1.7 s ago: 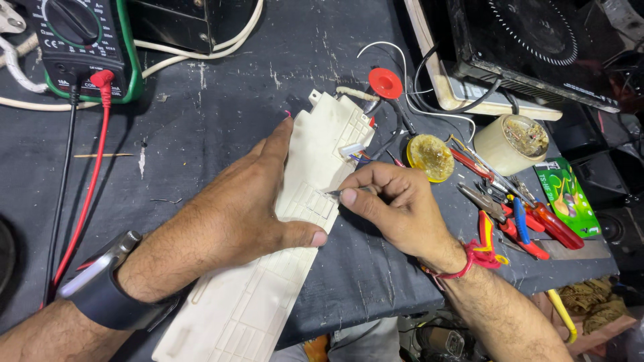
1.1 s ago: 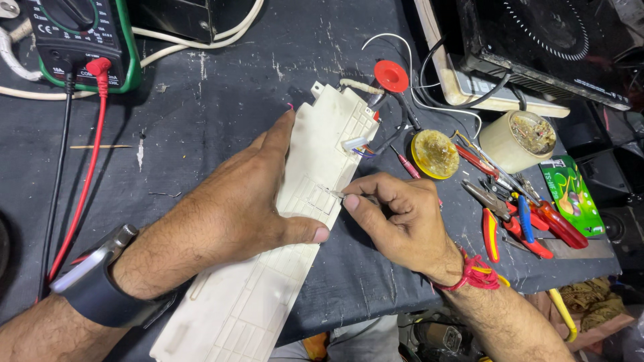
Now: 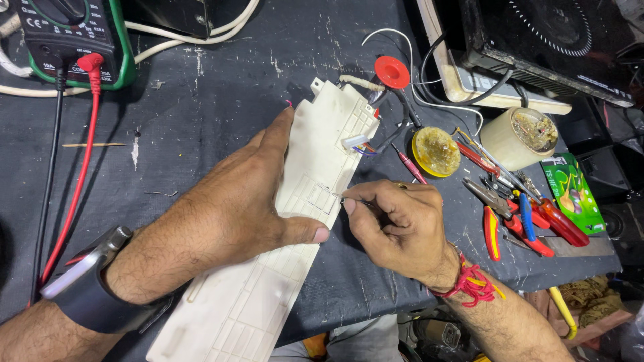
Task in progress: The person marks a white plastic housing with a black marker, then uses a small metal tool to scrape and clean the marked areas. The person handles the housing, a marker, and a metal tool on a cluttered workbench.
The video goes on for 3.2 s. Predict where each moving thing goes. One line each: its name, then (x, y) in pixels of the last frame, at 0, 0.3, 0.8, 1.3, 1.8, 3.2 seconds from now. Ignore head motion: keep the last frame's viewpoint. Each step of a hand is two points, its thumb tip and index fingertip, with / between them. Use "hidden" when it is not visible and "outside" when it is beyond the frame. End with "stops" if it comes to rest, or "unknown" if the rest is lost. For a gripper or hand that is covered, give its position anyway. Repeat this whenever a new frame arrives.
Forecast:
white plastic housing: (276, 255) (275, 255) (278, 258) (278, 258) (278, 257) (260, 265)
small thin metal tool: (340, 196) (340, 196) (337, 195) (337, 193) (340, 194) (324, 200)
right hand: (351, 203)/(352, 197) (351, 205)/(351, 196) (349, 199)/(348, 193) (343, 199)/(347, 194) (344, 200)/(349, 194) (335, 205)/(332, 193)

